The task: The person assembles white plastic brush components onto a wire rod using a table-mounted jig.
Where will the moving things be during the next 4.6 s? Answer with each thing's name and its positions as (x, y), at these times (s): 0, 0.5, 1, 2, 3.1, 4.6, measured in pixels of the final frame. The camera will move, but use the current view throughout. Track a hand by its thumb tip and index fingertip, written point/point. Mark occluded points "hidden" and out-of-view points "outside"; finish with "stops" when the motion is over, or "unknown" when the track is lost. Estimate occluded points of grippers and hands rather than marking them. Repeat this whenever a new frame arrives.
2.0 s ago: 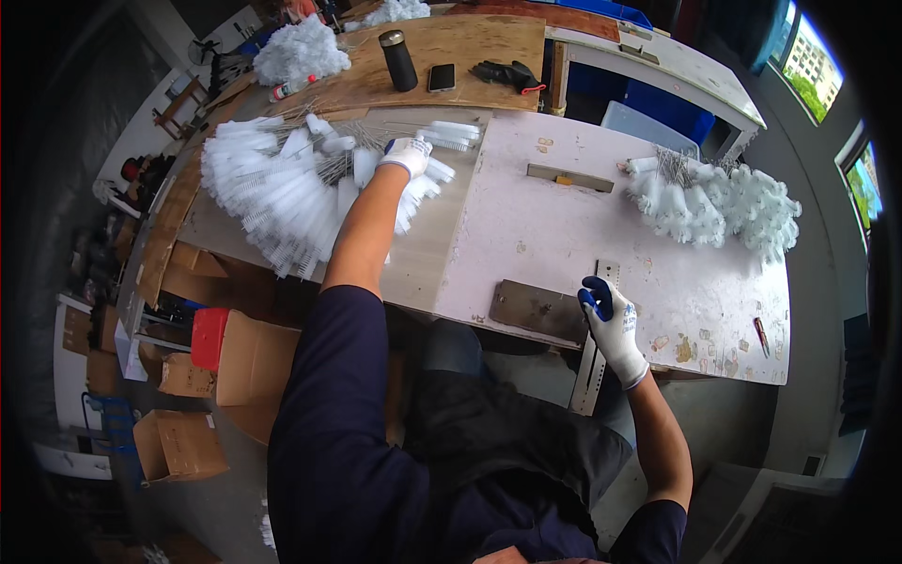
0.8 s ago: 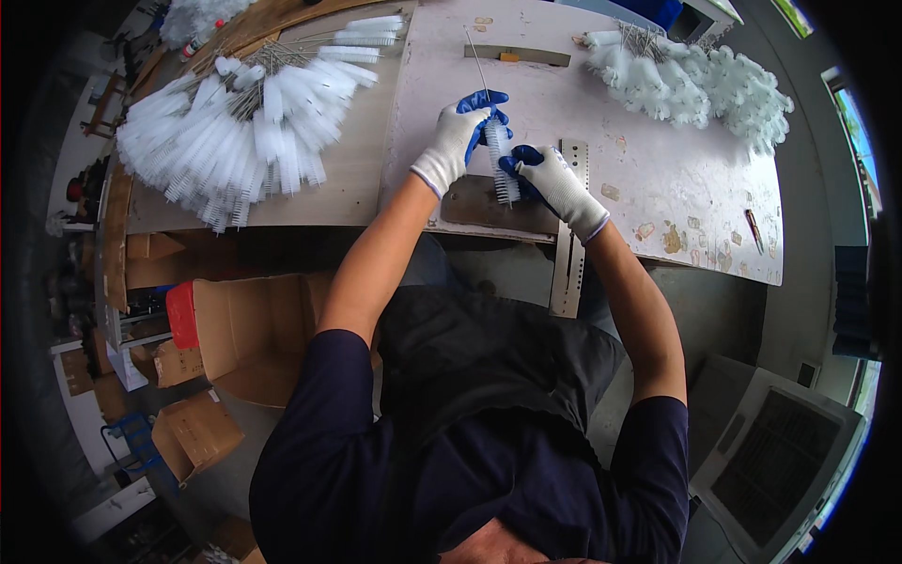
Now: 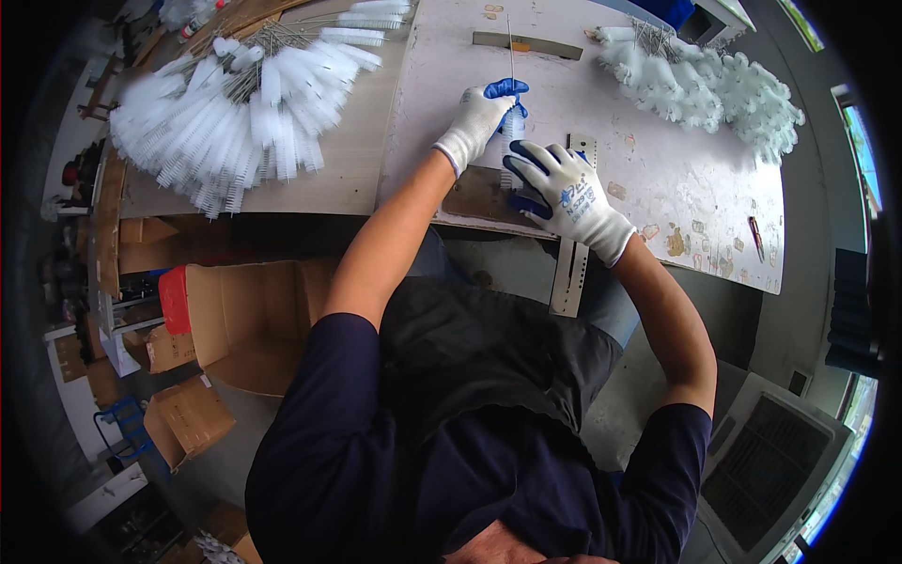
white bristle brush on wire rod: (513, 131) (550, 132) (505, 245) (475, 216) (525, 152) (695, 67)
left hand: (516, 100)/(528, 94) (552, 113)/(558, 112) (503, 241)/(513, 242) (448, 226)/(449, 220) (530, 106)/(543, 105) (359, 30)/(375, 17)
right hand: (528, 204)/(514, 163) (519, 201)/(518, 188) (517, 205)/(518, 201) (512, 226)/(524, 205) (507, 214)/(524, 202) (703, 102)/(716, 110)

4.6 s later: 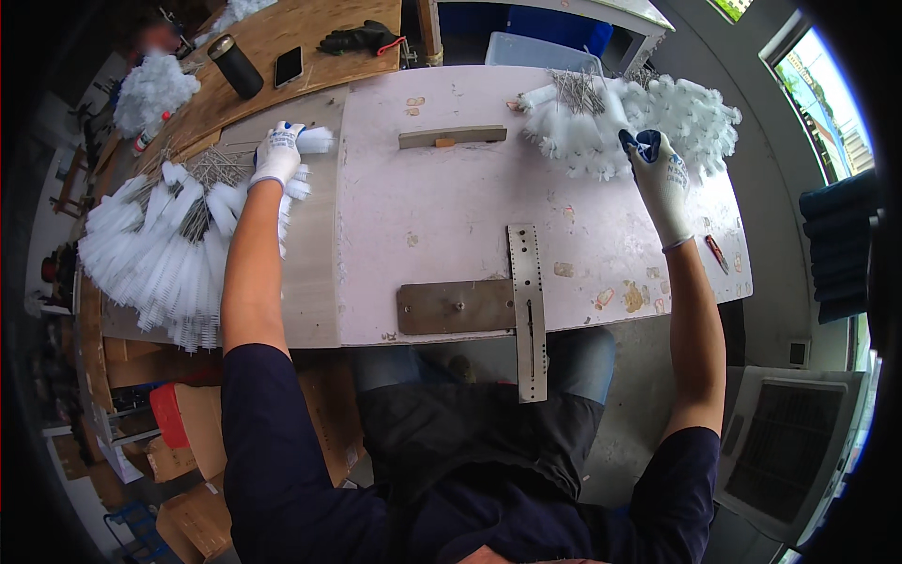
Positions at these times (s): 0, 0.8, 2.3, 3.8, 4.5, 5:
white bristle brush on wire rod: (306, 142) (432, 222) (451, 241) (524, 371) (408, 328) (413, 286)
white bristle brush on wire rod: (310, 138) (325, 208) (350, 203) stops
white bristle brush on wire rod: (310, 134) (320, 201) (353, 198) stops
left hand: (289, 147)/(303, 129) (426, 221)/(438, 206) (452, 201)/(461, 199) (493, 320)/(515, 327) (378, 342)/(377, 330) (377, 264)/(380, 250)
right hand: (629, 144)/(644, 146) (444, 243)/(447, 250) (484, 268)/(488, 256) (463, 301)/(465, 294) (459, 320)/(465, 301) (456, 305)/(472, 290)

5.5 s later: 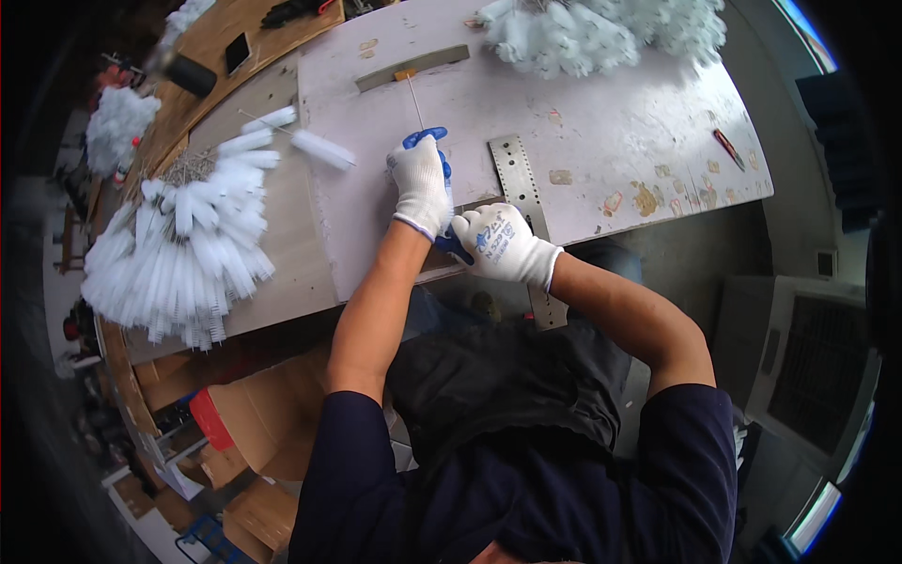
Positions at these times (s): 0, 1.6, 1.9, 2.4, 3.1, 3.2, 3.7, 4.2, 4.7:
white bristle brush on wire rod: (437, 176) (419, 193) (459, 122) (609, 24) hidden hidden hidden hidden hidden
white bristle brush on wire rod: (318, 149) (318, 149) (318, 149) (318, 149) (418, 172) (423, 167) (443, 185) (450, 181) (450, 175)
left hand: (434, 141)/(448, 132) (351, 157)/(339, 142) (353, 170)/(337, 154) (345, 172)/(327, 160) (410, 124)/(412, 116) (415, 115)/(418, 110) (437, 134)/(435, 131) (448, 133)/(446, 131) (456, 141)/(453, 138)
right hand: (462, 251)/(469, 233) (452, 232)/(461, 218) (493, 175)/(507, 162) (603, 30)/(628, 19) (462, 177)/(462, 182) (471, 173)/(471, 183) (467, 194)/(480, 183) (488, 202)/(489, 190) (482, 234)/(454, 203)

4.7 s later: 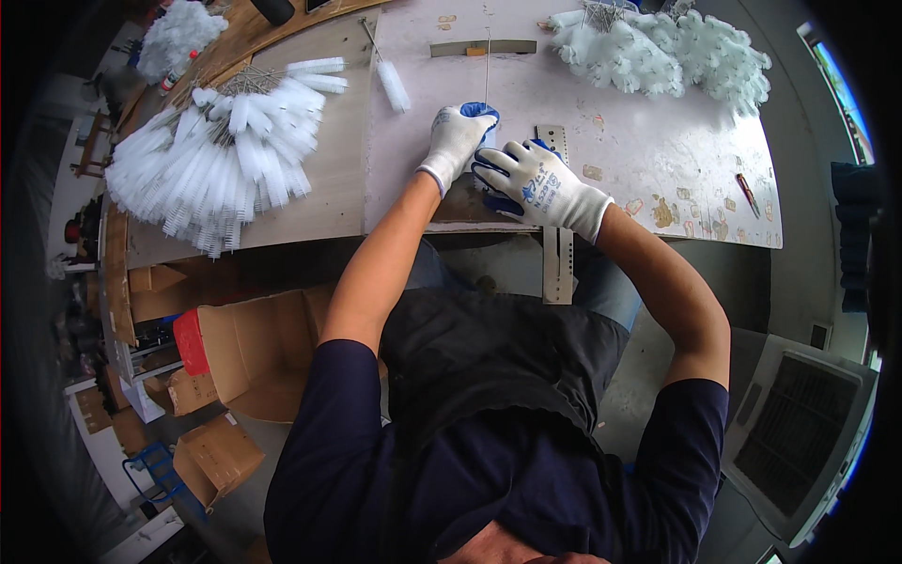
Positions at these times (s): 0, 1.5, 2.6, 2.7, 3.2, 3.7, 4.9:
white bristle brush on wire rod: (486, 141) (501, 274) (433, 194) (428, 188) (479, 163) (466, 155) hidden
white bristle brush on wire rod: (392, 83) (392, 83) (392, 83) (392, 83) (392, 83) (392, 83) (408, 145)
left hand: (494, 120)/(491, 117) (498, 239)/(512, 257) (406, 194)/(417, 181) (402, 169)/(408, 157) (480, 109)/(494, 109) (437, 96)/(432, 89) (402, 111)/(394, 113)
right hand: (502, 204)/(483, 171) (483, 191)/(493, 194) (488, 207)/(502, 192) (480, 205)/(495, 194) (494, 214)/(503, 194) (487, 198)/(502, 190) (587, 123)/(596, 116)

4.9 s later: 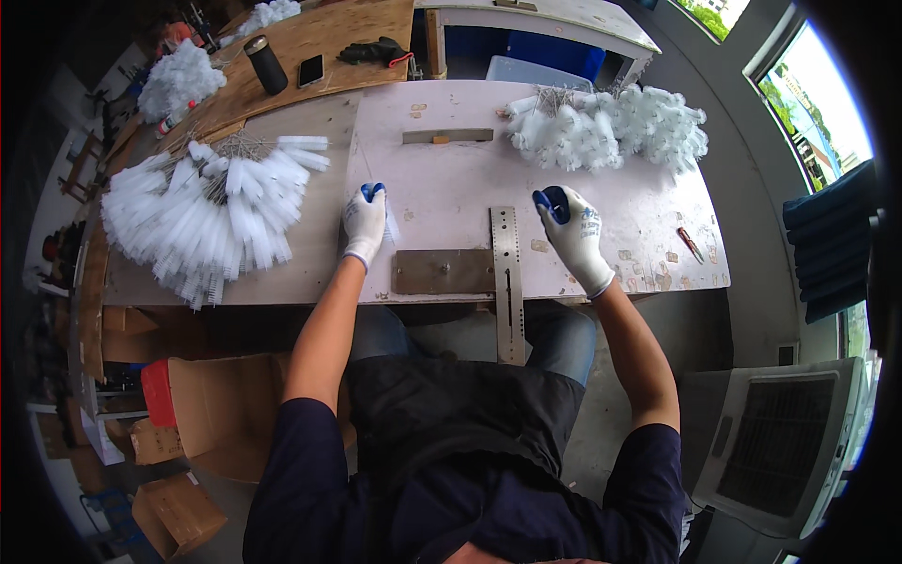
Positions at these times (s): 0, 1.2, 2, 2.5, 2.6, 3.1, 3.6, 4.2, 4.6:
white bristle brush on wire rod: (386, 221) (450, 224) (477, 215) (436, 285) (463, 310) (440, 301) (437, 287) (417, 258) (458, 233)
left hand: (382, 190)/(375, 192) (447, 204)/(463, 199) (475, 212)/(480, 214) (431, 279)/(436, 274) (465, 304)/(474, 303) (430, 307)/(436, 323) (418, 300)/(417, 303) (390, 241)/(395, 229) (463, 195)/(469, 199)
right hand: (540, 203)/(548, 196) (462, 253)/(473, 241) (461, 263)/(465, 255) (464, 274)/(471, 271) (463, 275)/(468, 272) (448, 271)/(464, 274) (475, 285)/(480, 262) (459, 273)/(471, 259) (454, 281)/(466, 269)

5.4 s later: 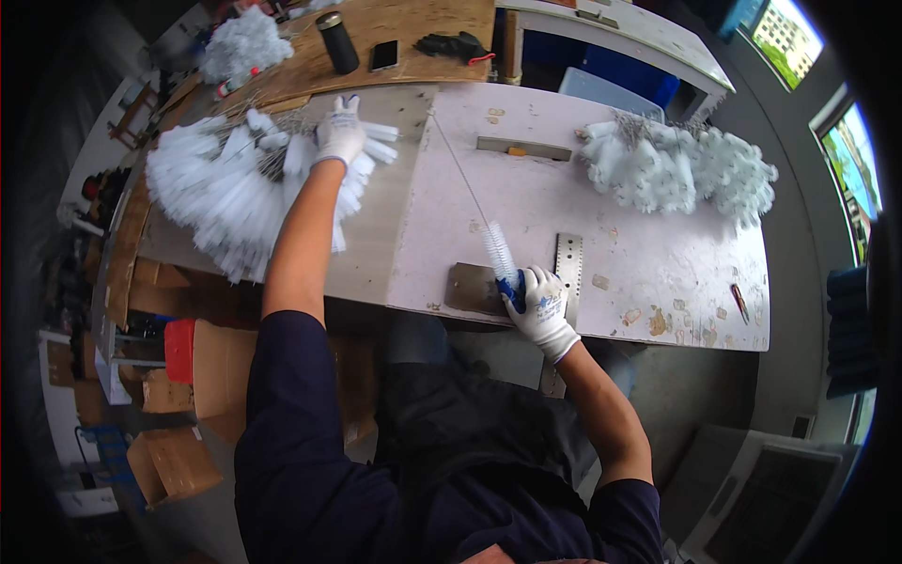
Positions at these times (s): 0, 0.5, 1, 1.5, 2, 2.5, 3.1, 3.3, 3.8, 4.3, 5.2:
white bristle brush on wire rod: (498, 247) (621, 190) hidden hidden hidden hidden hidden hidden hidden hidden hidden
white bristle brush on wire rod: hidden (366, 140) (479, 231) (509, 233) (504, 232) (504, 234) (510, 242) (510, 231) (547, 237) (495, 327) (500, 308)
left hand: (352, 122)/(355, 100) (355, 132)/(358, 125) (466, 215)/(475, 200) (506, 208)/(491, 190) (498, 210)/(514, 205) (500, 210)/(508, 205) (509, 211)/(523, 204) (513, 208)/(527, 202) (550, 227)/(556, 228) (502, 323)/(506, 317) (474, 317)/(471, 327)
right hand: (505, 297)/(521, 280) (604, 232)/(608, 235) (584, 243)/(574, 255) (518, 267)/(528, 271) (509, 258)/(522, 274) (503, 260)/(519, 274) (531, 282)/(535, 268) (525, 305)/(506, 268) (524, 288)/(520, 280) (518, 300)/(521, 300) (538, 309)/(532, 285)

